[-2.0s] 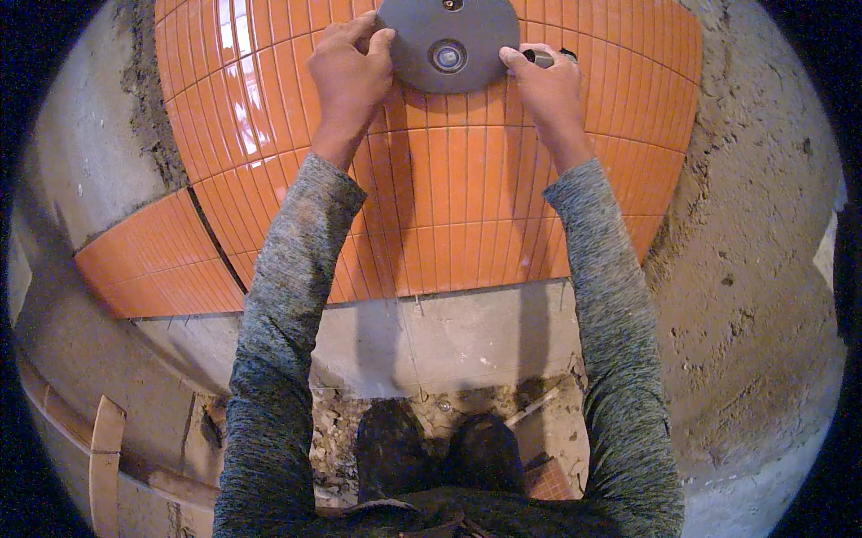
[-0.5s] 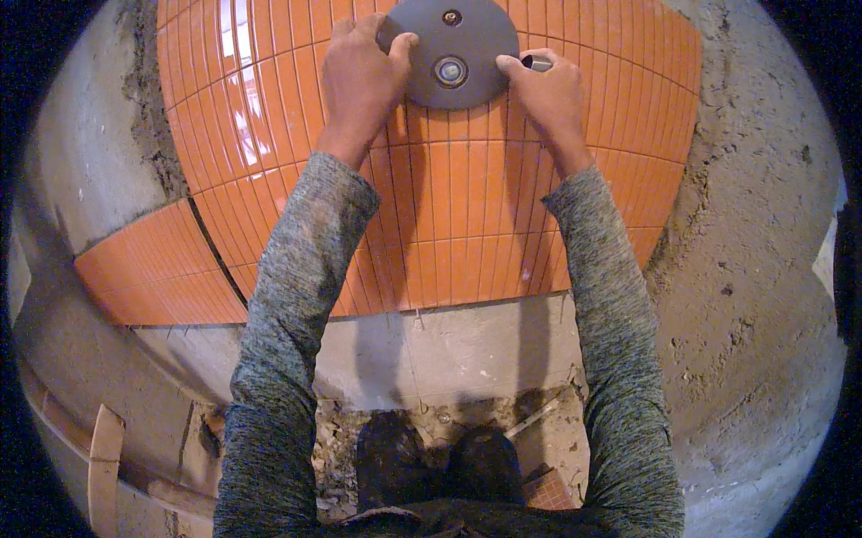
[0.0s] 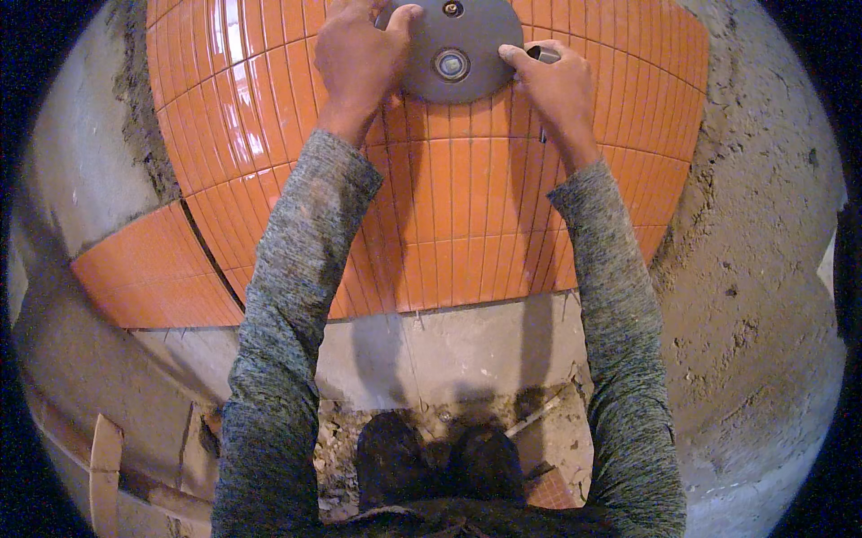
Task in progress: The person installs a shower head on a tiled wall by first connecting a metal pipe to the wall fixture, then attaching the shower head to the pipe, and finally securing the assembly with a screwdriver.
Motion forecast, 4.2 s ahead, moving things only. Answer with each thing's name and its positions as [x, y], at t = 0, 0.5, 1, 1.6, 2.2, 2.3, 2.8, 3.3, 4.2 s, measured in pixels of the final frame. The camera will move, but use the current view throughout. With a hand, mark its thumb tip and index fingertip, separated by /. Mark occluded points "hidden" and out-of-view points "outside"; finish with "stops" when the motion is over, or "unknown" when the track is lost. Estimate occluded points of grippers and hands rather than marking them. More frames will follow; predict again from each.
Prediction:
metal lever faucet handle: [544, 54] [544, 55] [546, 50] [548, 46] [544, 53] [543, 53] [549, 53] [479, 64] [465, 64]
left hand: [410, 9]/[385, 11] [416, 10]/[383, 9] [414, 8]/outside outside [427, 0]/outside outside [437, 17]/outside [458, 91]/[417, 9] [460, 92]/[413, 11]
right hand: [504, 51]/[524, 55] [502, 50]/[521, 54] [506, 47]/[524, 52] [505, 43]/[524, 47] [502, 45]/[527, 48] [501, 45]/[527, 48] [514, 53]/[530, 45] [470, 84]/[480, 38] [451, 78]/[469, 35]

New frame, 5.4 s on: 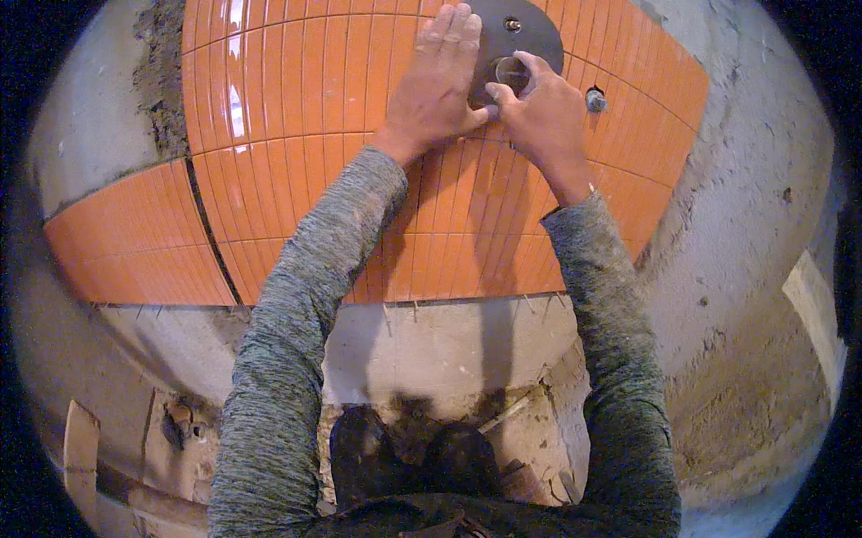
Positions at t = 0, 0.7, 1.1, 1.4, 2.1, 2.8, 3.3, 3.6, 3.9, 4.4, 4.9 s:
left hand: [495, 95]/[473, 14] [484, 93]/[471, 17] [495, 108]/[472, 18] [489, 111]/[466, 27] [479, 104]/[456, 37] [479, 104]/[453, 32] [388, 160]/[341, 114] [338, 328]/[305, 309] [361, 438]/[333, 421] [382, 468]/[356, 444] [384, 455]/[359, 431]
right hand: [494, 85]/[522, 58] [485, 101]/[524, 57] [501, 110]/[537, 80] [498, 114]/[509, 108] [507, 117]/[516, 111] [504, 122]/[520, 112] [538, 196]/[545, 187] [507, 346]/[507, 343] [465, 405]/[465, 405] [423, 416]/[428, 413] [417, 408]/[422, 406]

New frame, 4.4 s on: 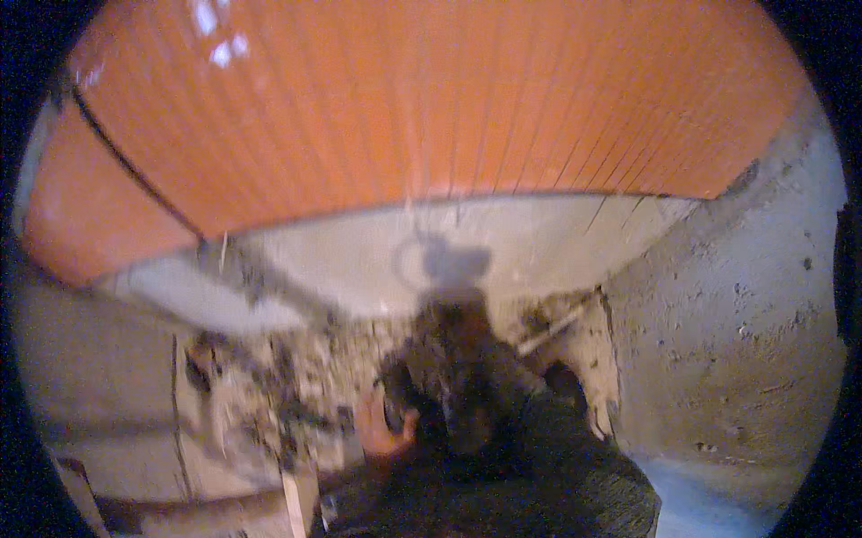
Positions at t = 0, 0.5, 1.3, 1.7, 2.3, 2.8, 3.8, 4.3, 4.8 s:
small cylindrical metal knob: hidden hidden [473, 334] [512, 328] [666, 272] hidden hidden hidden hidden
left hand: [415, 412]/[381, 386] [417, 396]/[383, 370] [414, 393]/[384, 366] [428, 385]/[398, 360] [455, 442]/[427, 420] [494, 456]/[472, 440] unknown
right hand: [460, 322]/[464, 317] [452, 312]/[458, 308] [472, 322]/[475, 319] [524, 317]/[516, 320] [703, 272]/[654, 256] unknown

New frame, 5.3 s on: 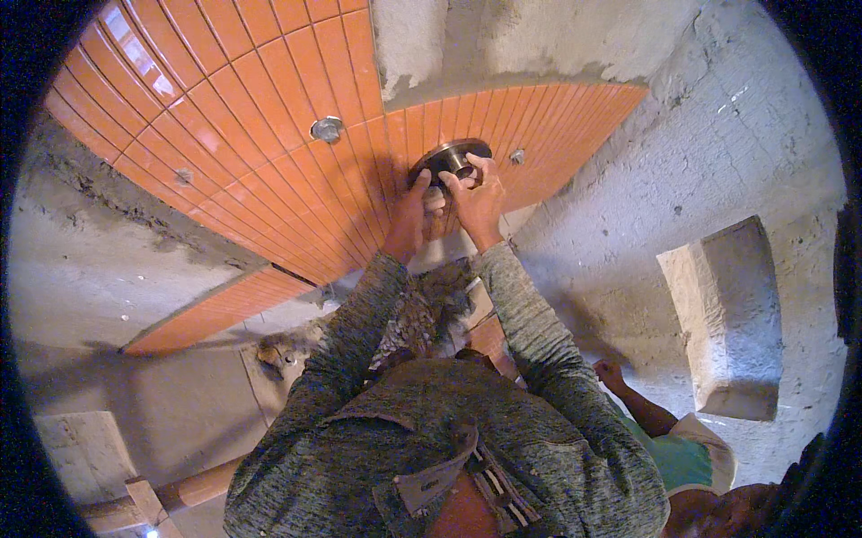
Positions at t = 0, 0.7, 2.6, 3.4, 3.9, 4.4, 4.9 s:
left hand: [425, 171]/[438, 185] [417, 186]/[432, 195] [462, 168]/[453, 178] [458, 162]/[459, 176] [450, 165]/[453, 181] [428, 179]/[433, 186] [425, 191]/[428, 197]
right hand: [444, 174]/[472, 158] [441, 177]/[473, 158] [465, 175]/[471, 161] [461, 172]/[470, 160] [450, 170]/[471, 158] [443, 170]/[470, 161] [447, 178]/[468, 156]

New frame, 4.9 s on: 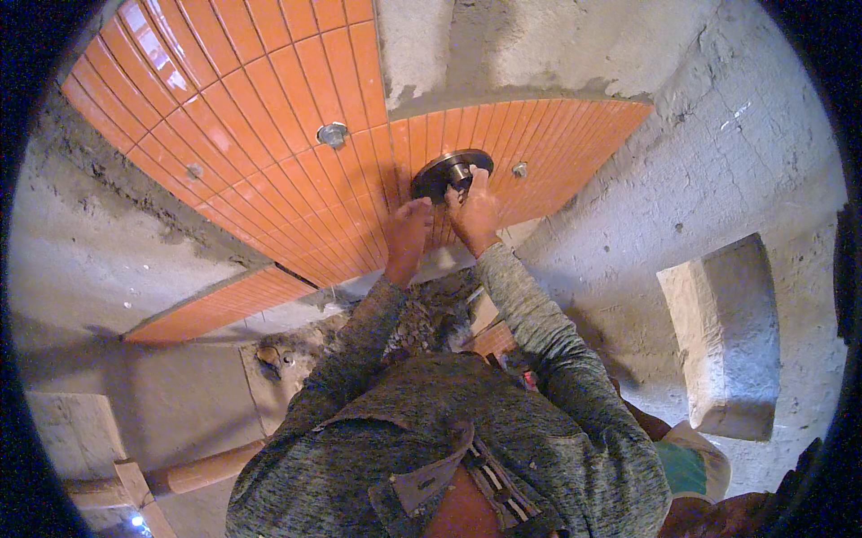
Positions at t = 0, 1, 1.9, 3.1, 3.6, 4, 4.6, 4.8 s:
left hand: [428, 200]/[431, 206] [425, 210]/[431, 212] [426, 210]/[433, 213] [415, 190]/[416, 198] [458, 182]/[456, 195] [434, 182]/[441, 196] [413, 153]/[437, 154] [420, 155]/[437, 161]
right hand: [450, 189]/[472, 167] [451, 173]/[475, 171] [472, 157]/[455, 168] [527, 351]/[520, 353] [536, 365]/[530, 365] [542, 366]/[537, 367] stops

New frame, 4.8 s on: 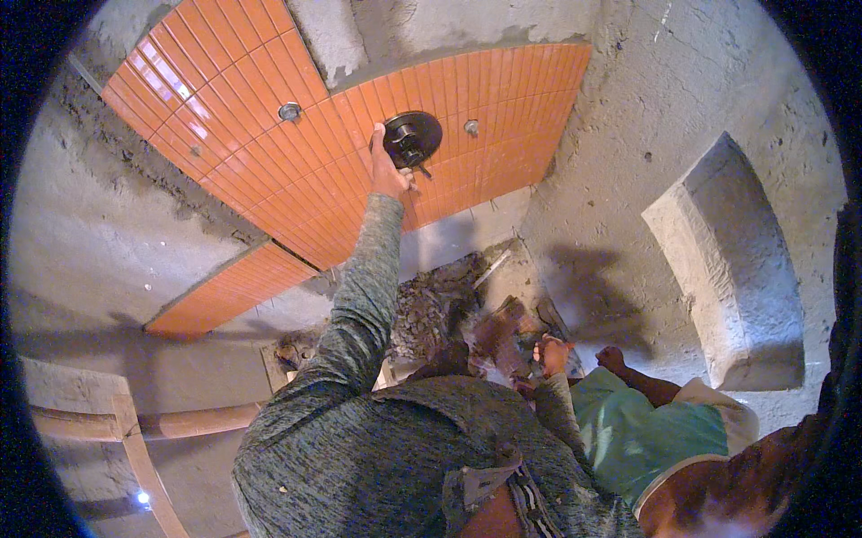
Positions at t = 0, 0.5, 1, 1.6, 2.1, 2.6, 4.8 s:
round dark metal cover plate: [408, 139] [407, 139] [403, 137] [410, 143] [411, 145] [410, 143] [410, 162]
metal lever faucet handle: [412, 159] [412, 159] [412, 159] [412, 159] [412, 159] hidden [425, 241]
small cylindrical metal knob: hidden hidden hidden [453, 137] [453, 139] [454, 133] [444, 248]
left hand: [380, 129]/[399, 133] [387, 119]/[401, 120] [383, 133]/[392, 136] [383, 161]/[382, 165] [379, 162]/[379, 168] [379, 158]/[380, 167] [441, 256]/[441, 263]
right hand: [546, 334]/[541, 337] [543, 334]/[539, 340] [534, 295]/[535, 294] [439, 137]/[443, 124] [444, 134]/[448, 130] [439, 136]/[445, 129] [520, 246]/[515, 234]

